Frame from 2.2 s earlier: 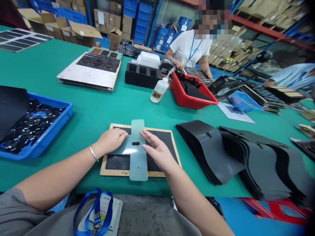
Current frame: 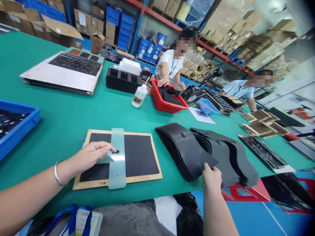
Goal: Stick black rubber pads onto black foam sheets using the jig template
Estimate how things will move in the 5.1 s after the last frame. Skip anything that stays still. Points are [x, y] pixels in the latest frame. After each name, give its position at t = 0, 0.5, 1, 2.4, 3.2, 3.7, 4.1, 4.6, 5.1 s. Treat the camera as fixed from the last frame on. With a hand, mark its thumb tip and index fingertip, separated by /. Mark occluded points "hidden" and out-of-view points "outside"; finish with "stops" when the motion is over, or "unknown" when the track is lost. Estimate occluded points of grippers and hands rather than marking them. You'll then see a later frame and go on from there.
black foam sheet: [188, 147] [180, 145] stops
small black rubber pad: hidden [104, 153] [103, 152] [113, 152] [110, 145] [114, 148] [115, 150] stops
left hand: [111, 146]/[115, 152] [107, 137]/[117, 147] [108, 139]/[112, 149] [111, 153]/[113, 157] [108, 147]/[108, 150] [112, 147]/[114, 147] [111, 150]/[113, 149] [112, 151]/[115, 153] [113, 153]/[115, 155]
right hand: [205, 162]/[210, 164] [111, 158]/[107, 151] [106, 150]/[105, 150] [116, 151]/[111, 152] [208, 160]/[208, 158] [208, 210]/[215, 216] [179, 155]/[177, 149] [119, 162]/[117, 146] [118, 167]/[117, 146]

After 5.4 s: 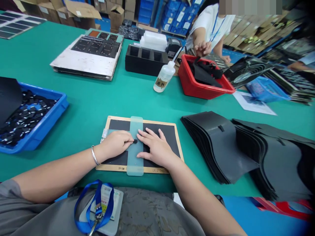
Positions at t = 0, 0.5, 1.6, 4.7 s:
small black rubber pad: [135, 141] [135, 140] [135, 141] [221, 128]
left hand: [131, 142]/[134, 144] [133, 141]/[134, 143] [129, 150]/[132, 142] [128, 128]/[138, 136]
right hand: [137, 156]/[136, 135] [137, 156]/[136, 135] [133, 153]/[134, 140] [254, 161]/[270, 158]

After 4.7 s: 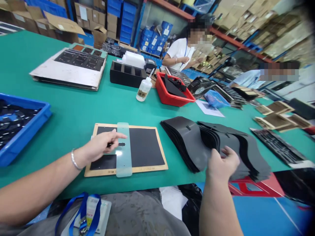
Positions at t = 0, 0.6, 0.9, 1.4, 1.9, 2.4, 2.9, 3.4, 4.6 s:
small black rubber pad: hidden [107, 147] [118, 145] [124, 148] [123, 148] [123, 144] stops
left hand: [117, 131]/[125, 138] [118, 132]/[122, 145] [123, 144]/[121, 153] [124, 149]/[127, 152] [123, 148]/[126, 152] [120, 146]/[124, 147] [119, 143]/[122, 144] [120, 144]/[122, 146] [119, 150]/[122, 147]
right hand: [209, 149]/[218, 146] [116, 147]/[113, 146] [124, 144]/[124, 150] [129, 148]/[125, 147] [130, 149]/[123, 148] [178, 143]/[176, 140] unknown

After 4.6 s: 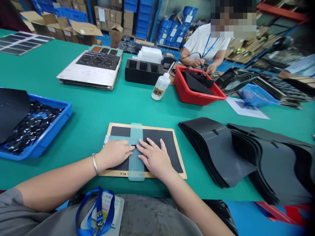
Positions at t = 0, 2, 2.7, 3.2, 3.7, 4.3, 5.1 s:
translucent green jig template: [136, 151] [90, 138] [88, 138] [135, 153] stops
black foam sheet: [145, 150] [139, 150] [185, 139] [228, 152] [212, 147] stops
small black rubber pad: [134, 146] [131, 148] [171, 135] [218, 133] [213, 132] stops
small black rubber pad: hidden hidden hidden hidden [125, 149] [134, 140] [134, 149]
left hand: [132, 152]/[134, 149] [103, 125]/[101, 127] [103, 124]/[100, 128] [125, 135]/[126, 133] [128, 131]/[139, 135] [132, 138]/[137, 140] [131, 151]/[131, 153]
right hand: [139, 154]/[136, 146] [172, 148]/[178, 138] [247, 160]/[239, 155] [256, 174]/[255, 178] [228, 156]/[234, 150] [135, 142]/[135, 145] [137, 149]/[133, 148]

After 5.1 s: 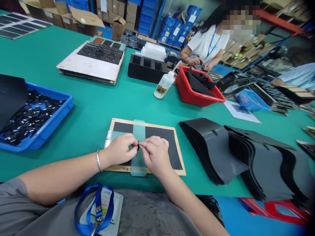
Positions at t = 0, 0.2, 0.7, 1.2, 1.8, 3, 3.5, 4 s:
left hand: [135, 147]/[136, 150] [135, 147]/[136, 149] [138, 149]/[139, 153] [139, 148]/[139, 150] [138, 147]/[137, 152] [136, 147]/[136, 148] [136, 141]/[138, 143] [137, 144]/[138, 146]
right hand: [142, 145]/[138, 144] [143, 146]/[138, 145] [142, 147]/[144, 150] [145, 143]/[143, 148] [143, 147]/[139, 144] [181, 150]/[177, 150] unknown

